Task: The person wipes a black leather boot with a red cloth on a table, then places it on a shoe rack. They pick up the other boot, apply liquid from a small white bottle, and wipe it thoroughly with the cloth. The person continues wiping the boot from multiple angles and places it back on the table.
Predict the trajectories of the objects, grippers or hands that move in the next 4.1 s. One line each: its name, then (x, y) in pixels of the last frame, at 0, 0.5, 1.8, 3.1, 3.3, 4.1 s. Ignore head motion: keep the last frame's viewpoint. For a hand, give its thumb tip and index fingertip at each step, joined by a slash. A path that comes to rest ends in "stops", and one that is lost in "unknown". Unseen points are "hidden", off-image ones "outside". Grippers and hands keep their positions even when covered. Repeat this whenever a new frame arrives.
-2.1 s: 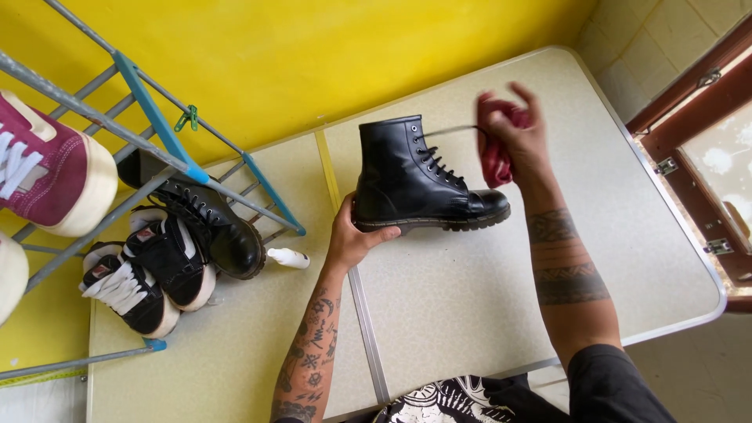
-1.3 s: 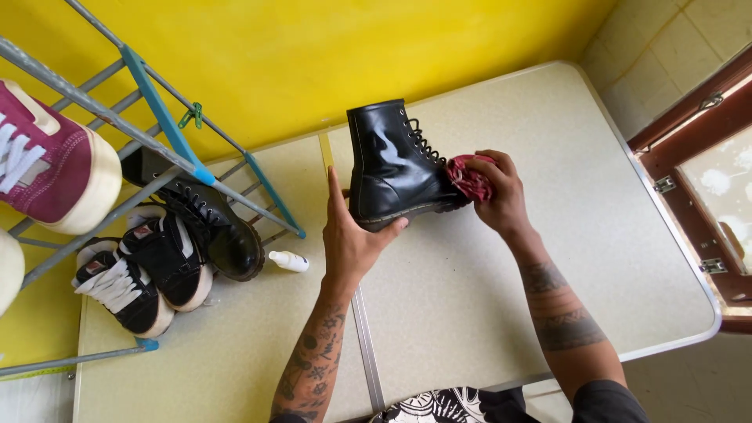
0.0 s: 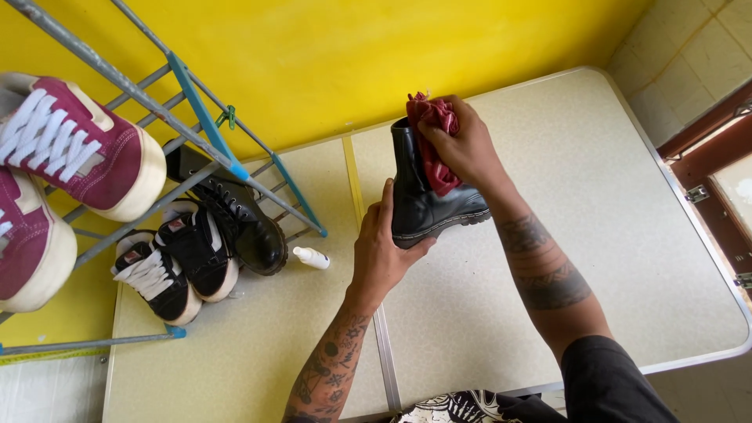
black leather boot: (425, 197) (408, 188) (404, 198) (399, 191) (389, 184) (379, 185)
red patterned cloth: (434, 139) (444, 193) (426, 207) (376, 176) (396, 201) (454, 157)
left hand: (435, 238)/(388, 177) (424, 241)/(373, 181) (371, 184)/(384, 166) (354, 176)/(373, 171) (348, 175)/(365, 171) (327, 174)/(334, 171)
right hand: (424, 131)/(431, 109) (439, 191)/(437, 164) (418, 215)/(420, 175) (376, 186)/(367, 150) (397, 215)/(389, 181) (463, 170)/(463, 132)

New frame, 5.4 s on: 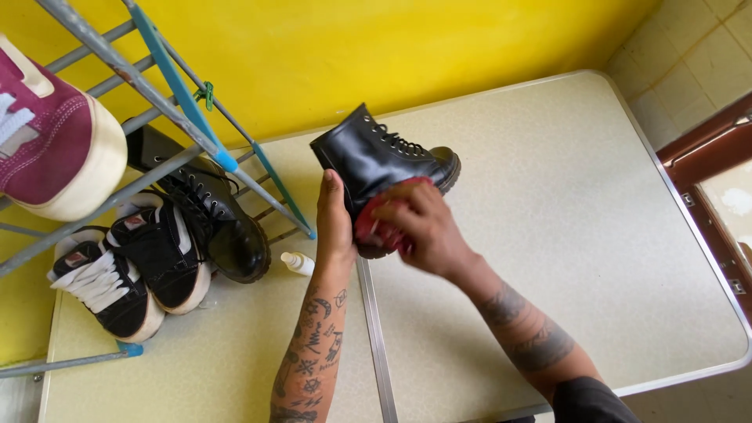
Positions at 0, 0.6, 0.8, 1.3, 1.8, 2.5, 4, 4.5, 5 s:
black leather boot: (376, 174) (371, 178) (371, 179) (365, 181) (392, 191) (355, 176) (369, 181) (382, 195) (388, 193)
red patterned cloth: (385, 219) (440, 169) (424, 179) (421, 183) (428, 176) (453, 161) (399, 203) (422, 183) (426, 187)
left hand: (326, 172)/(334, 165) (317, 172)/(327, 166) (325, 168)/(336, 159) (317, 177)/(328, 168) (382, 189)/(376, 169) (295, 169)/(307, 169) (330, 177)/(345, 171) (358, 185)/(362, 172) (371, 187)/(378, 176)
right hand: (397, 223)/(371, 217) (451, 177)/(434, 152) (437, 184)/(415, 159) (437, 188)/(413, 167) (418, 185)/(432, 137) (461, 171)/(453, 148) (401, 209)/(396, 175) (422, 193)/(427, 151) (422, 198)/(421, 155)

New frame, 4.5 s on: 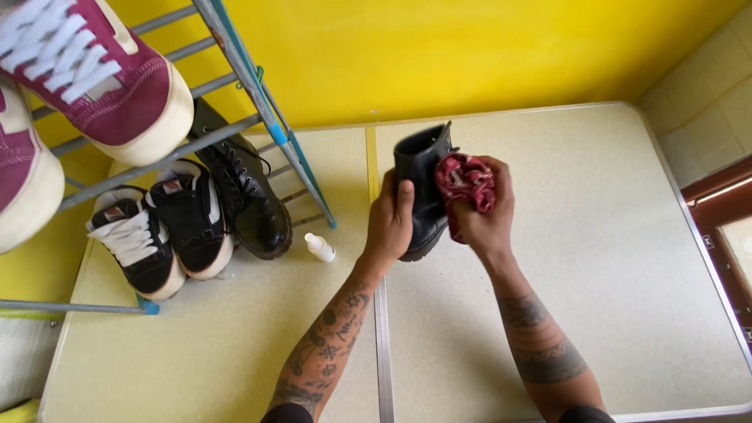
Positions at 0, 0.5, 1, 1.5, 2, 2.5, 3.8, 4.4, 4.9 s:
black leather boot: (424, 192) (430, 191) (447, 204) (412, 189) (389, 181) (412, 183) (429, 187) (399, 183) (395, 177)
red patterned cloth: (464, 187) (467, 191) (492, 181) (465, 192) (459, 192) (461, 185) (467, 180) (479, 181) (426, 208)
left hand: (406, 177)/(407, 168) (418, 181)/(421, 174) (446, 203)/(443, 195) (378, 170)/(389, 165) (341, 165)/(350, 163) (376, 164)/(383, 160) (409, 196)/(417, 197) (352, 161)/(373, 177) (351, 161)/(362, 171)
right hand: (462, 197)/(475, 157) (462, 201)/(467, 161) (477, 189)/(497, 146) (474, 200)/(458, 168) (477, 196)/(455, 174) (468, 189)/(458, 166) (471, 183)/(475, 163) (490, 188)/(478, 165) (441, 222)/(419, 200)

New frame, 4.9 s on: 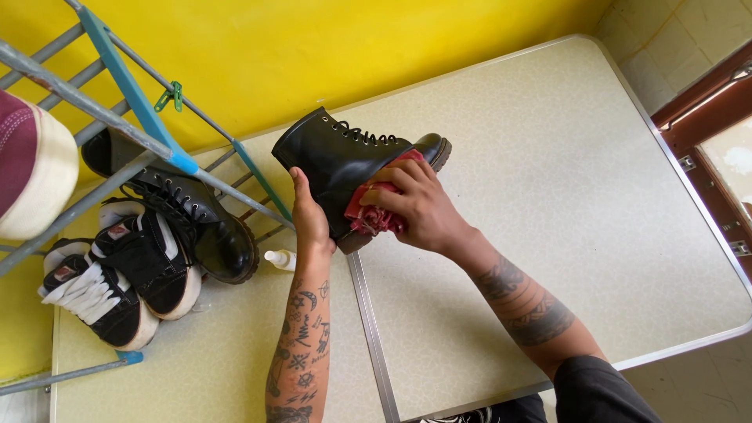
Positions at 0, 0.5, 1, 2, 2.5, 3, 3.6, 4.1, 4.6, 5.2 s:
black leather boot: (347, 174) (349, 175) (365, 164) (401, 189) (373, 181) (353, 186) (340, 188) (345, 182) (342, 171) (351, 183)
red patterned cloth: (376, 206) (421, 164) (360, 224) (441, 156) (403, 192) (358, 138) (348, 179) (390, 181) (320, 198) (419, 165)
left hand: (293, 170)/(313, 174) (306, 169)/(324, 162) (315, 176)/(330, 152) (396, 214)/(386, 170) (352, 190)/(349, 161) (322, 183)/(327, 165) (306, 193)/(312, 185) (316, 195)/(314, 189) (306, 204)/(313, 187) (312, 197)/(323, 188)
right hand: (396, 215)/(364, 200) (439, 169)/(416, 149) (375, 227)/(344, 207) (429, 163)/(463, 112) (397, 202)/(396, 153) (351, 149)/(352, 102) (359, 199)/(342, 159) (412, 183)/(379, 157) (343, 214)/(312, 177) (439, 170)/(416, 150)

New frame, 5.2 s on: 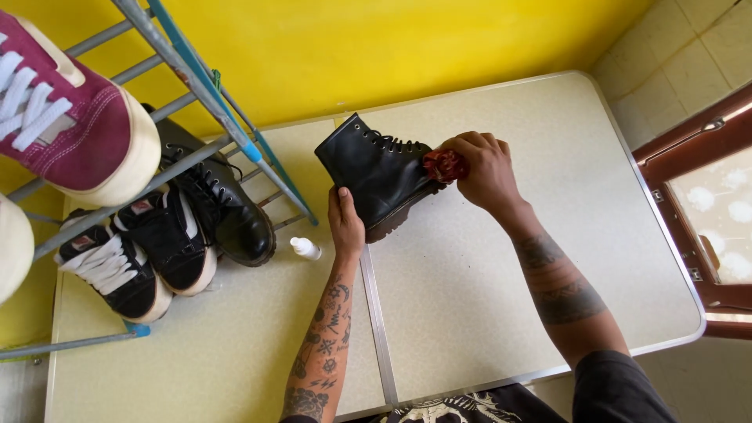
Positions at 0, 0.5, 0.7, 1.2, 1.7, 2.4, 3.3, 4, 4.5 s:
black leather boot: (378, 176) (375, 177) (378, 181) (382, 181) (385, 177) (405, 174) (423, 187) (403, 172) (396, 170)
red patterned cloth: (444, 166) (401, 194) (423, 180) (394, 195) (406, 176) (426, 158) (414, 131) (457, 183) (433, 189)
left hand: (343, 185)/(350, 179) (341, 186)/(350, 185) (345, 185)/(349, 182) (357, 184)/(362, 179) (378, 195)/(353, 181) (419, 218)/(369, 163) (438, 223)/(387, 165) (407, 199)/(357, 164) (360, 158)/(360, 172)
right hand: (461, 171)/(443, 151) (404, 201)/(386, 187) (434, 183)/(419, 164) (410, 204)/(389, 178) (426, 194)/(408, 157) (432, 178)/(433, 133) (406, 145)/(416, 97) (472, 194)/(452, 171) (435, 195)/(421, 184)

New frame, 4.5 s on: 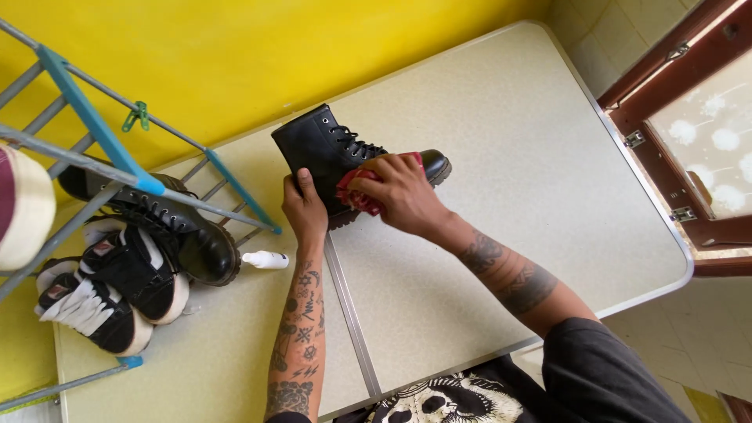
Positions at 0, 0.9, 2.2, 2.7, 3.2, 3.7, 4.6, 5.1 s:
black leather boot: (338, 170) (360, 164) (363, 149) (370, 158) (376, 171) (361, 168) stops
red patterned cloth: (364, 189) (415, 205) (418, 186) (440, 180) (433, 179) (377, 190) (372, 189) (375, 200)
left hand: (296, 165)/(304, 177) (310, 127)/(321, 141) (322, 110)/(326, 133) (328, 112)/(329, 135) (329, 140)/(331, 160) (319, 147)/(325, 166) stops
right hand: (369, 195)/(350, 186) (420, 203)/(401, 192) (429, 186)/(401, 174) (436, 187)/(422, 170) (451, 187)/(435, 159) (394, 194)/(368, 175) (391, 195)/(360, 174) (381, 209)/(355, 198)

